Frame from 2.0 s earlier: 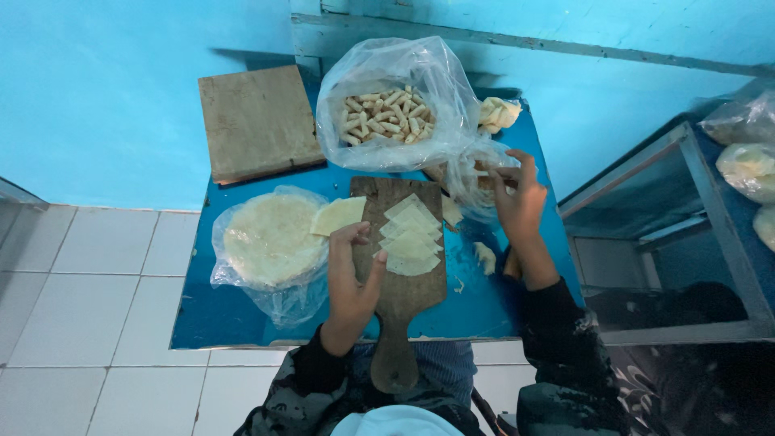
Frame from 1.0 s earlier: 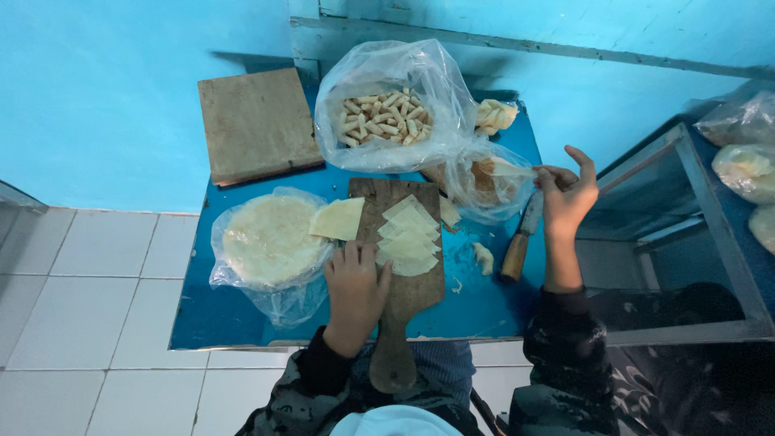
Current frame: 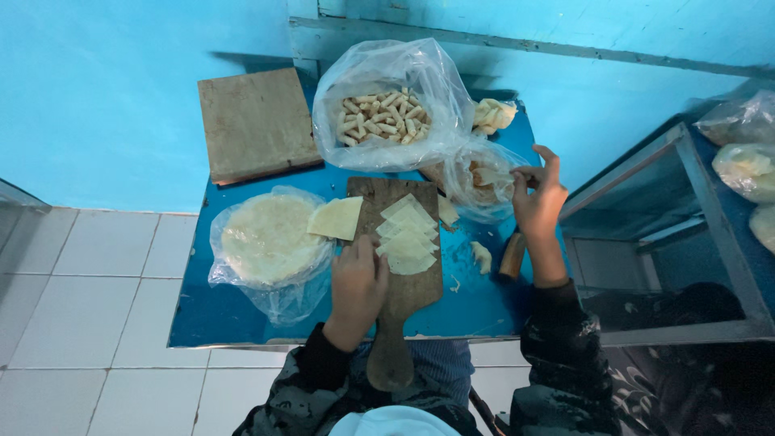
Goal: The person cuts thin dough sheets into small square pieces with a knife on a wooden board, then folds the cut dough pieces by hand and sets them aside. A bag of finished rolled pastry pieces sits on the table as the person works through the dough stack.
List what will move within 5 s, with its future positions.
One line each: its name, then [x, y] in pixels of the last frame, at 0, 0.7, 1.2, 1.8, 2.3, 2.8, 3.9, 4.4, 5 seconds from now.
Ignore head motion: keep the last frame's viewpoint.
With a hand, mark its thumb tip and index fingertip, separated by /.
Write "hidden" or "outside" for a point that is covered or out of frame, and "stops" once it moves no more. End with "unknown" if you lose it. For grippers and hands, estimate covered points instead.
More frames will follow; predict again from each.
white plastic spoon: [499, 177] [428, 252] [417, 259] [504, 180] [502, 175] [447, 248] [518, 184] [488, 192] [488, 192]
left hand: [384, 259]/[376, 247] [387, 260]/[380, 243] [393, 256]/[386, 241] [384, 253]/[382, 222] [383, 256]/[388, 220] [393, 257]/[393, 230] [402, 259]/[407, 235] [406, 264]/[413, 251] [413, 271]/[417, 265]
right hand: [519, 170]/[537, 147] [459, 253]/[472, 233] [450, 291]/[442, 282] [529, 170]/[544, 149] [534, 168]/[557, 150] [487, 245]/[508, 227] [559, 183]/[579, 168] [438, 273]/[450, 245] [428, 268]/[443, 241]

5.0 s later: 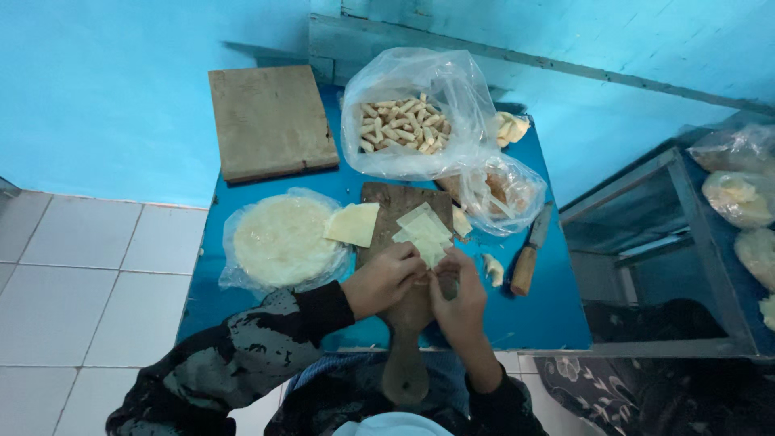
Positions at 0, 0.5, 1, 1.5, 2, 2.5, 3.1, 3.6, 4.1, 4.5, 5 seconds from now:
thin cut dough wrapper: [426, 266] [428, 268] [427, 266] [424, 266] [421, 263] [419, 260] [420, 258] [420, 258] [420, 255] [417, 249] [414, 238]
left hand: [417, 279]/[421, 273] [421, 282]/[417, 274] [420, 282]/[417, 274] [412, 271]/[418, 264] [409, 272]/[415, 267] [411, 270]/[410, 263] [407, 261]/[410, 256] [411, 264]/[410, 257] [410, 259]/[408, 252] [409, 255]/[410, 247] [408, 237]/[412, 227]
right hand: [430, 275]/[448, 250] [436, 287]/[449, 260] [434, 277]/[440, 246] [432, 270]/[431, 241] [428, 280]/[430, 257] [427, 266]/[431, 248] [427, 266]/[424, 241] [426, 263]/[424, 236] [426, 258]/[425, 234] [424, 256]/[424, 236] [426, 247]/[422, 230]

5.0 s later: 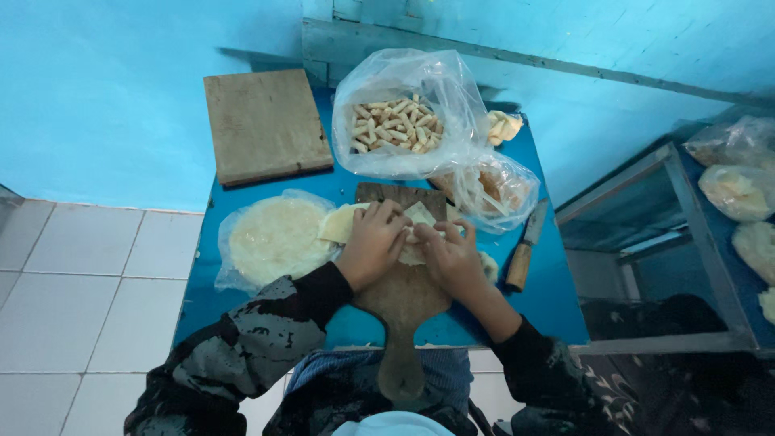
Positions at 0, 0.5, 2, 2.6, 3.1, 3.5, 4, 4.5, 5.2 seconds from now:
white plastic spoon: [492, 201] [492, 201] [485, 194] [490, 184] [488, 186] [501, 181] [493, 200] [433, 247] [460, 231]
left hand: [405, 236]/[409, 226] [418, 245]/[414, 204] [406, 240]/[403, 209] [405, 243]/[403, 216] [403, 240]/[402, 217] [399, 258]/[383, 232] [393, 254]/[387, 242] [398, 250]/[393, 236] [402, 250]/[402, 231]
right hand: [424, 246]/[419, 228] [432, 238]/[447, 203] [491, 209]/[502, 186] [493, 180]/[513, 163] [491, 179]/[508, 154] [523, 174]/[546, 155] [528, 198]/[547, 176] [465, 251]/[476, 240] [485, 246]/[497, 243]

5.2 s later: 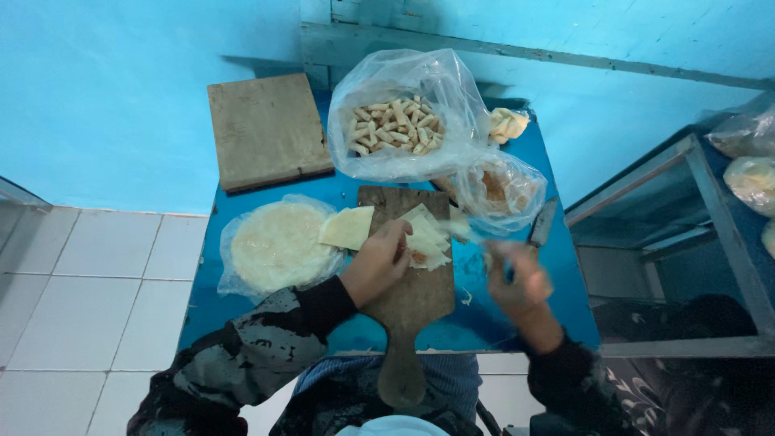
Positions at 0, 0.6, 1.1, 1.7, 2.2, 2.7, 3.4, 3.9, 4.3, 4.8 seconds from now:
white plastic spoon: [466, 233] [497, 201] stops
left hand: [408, 251]/[408, 233] [414, 256]/[418, 235] [420, 260]/[425, 236] [420, 262]/[424, 229] [412, 273]/[422, 222] [414, 256]/[414, 252] [411, 255]/[410, 248] [406, 251]/[409, 245] [409, 254]/[408, 246] [408, 249]/[409, 239]
right hand: [492, 247]/[503, 244] [501, 219]/[521, 200] [446, 260]/[450, 231] [428, 265]/[439, 229] [429, 260]/[429, 227] [428, 253]/[433, 226] [429, 251]/[430, 236] [426, 253]/[429, 242] [426, 250]/[425, 235] [423, 246]/[424, 227]

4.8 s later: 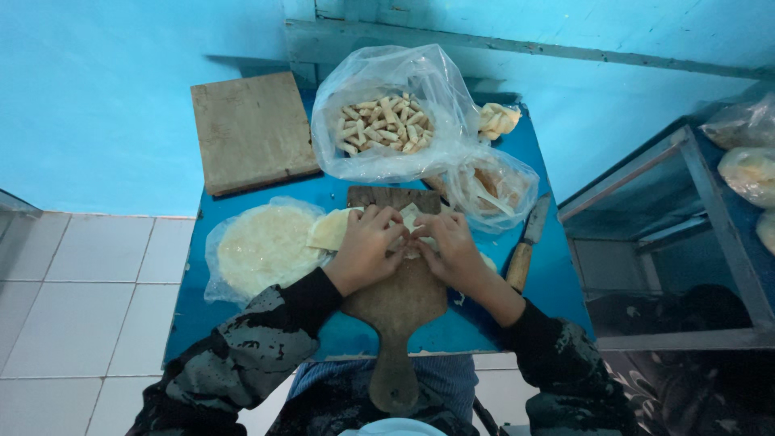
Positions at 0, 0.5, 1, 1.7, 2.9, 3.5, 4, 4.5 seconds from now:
white plastic spoon: [490, 199] [490, 199] [490, 199] [490, 199] hidden [496, 195] [491, 178] [491, 185]
thin cut dough wrapper: [411, 241] [409, 233] [408, 225] [416, 222] [409, 148] hidden hidden hidden
left hand: [402, 249]/[402, 238] [401, 243]/[402, 232] [401, 231]/[402, 224] [413, 227]/[405, 192] [391, 214]/[390, 189] [402, 238]/[390, 219] [393, 240]/[388, 230] [395, 239]/[391, 224]
right hand: [417, 245]/[417, 226] [416, 240]/[417, 224] [417, 238]/[412, 227] [426, 222]/[435, 190] [440, 147]/[455, 95] [507, 205]/[518, 184] [502, 179]/[514, 165] [502, 175]/[518, 157]

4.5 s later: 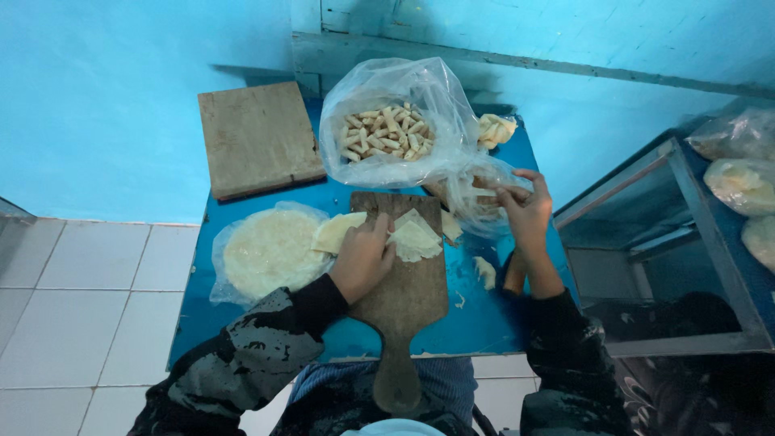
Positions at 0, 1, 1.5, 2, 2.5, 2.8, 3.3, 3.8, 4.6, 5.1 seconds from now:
white plastic spoon: [487, 193] [436, 235] [428, 242] [507, 205] [513, 218] stops
left hand: [393, 246]/[390, 230] [396, 240]/[392, 222] [397, 240]/[395, 224] [407, 260]/[412, 245] [410, 257]/[415, 249] [413, 248]/[420, 228] [411, 254]/[410, 246] [404, 254]/[404, 245] [402, 251]/[399, 246] [394, 236]/[400, 235]
right hand: [498, 183]/[512, 166] [469, 228]/[484, 209] [459, 249]/[464, 242] [537, 194]/[556, 175] [441, 248]/[448, 226] [440, 240]/[447, 210] [429, 249]/[441, 209] [420, 248]/[424, 222] [417, 250]/[414, 226] [419, 236]/[416, 212]

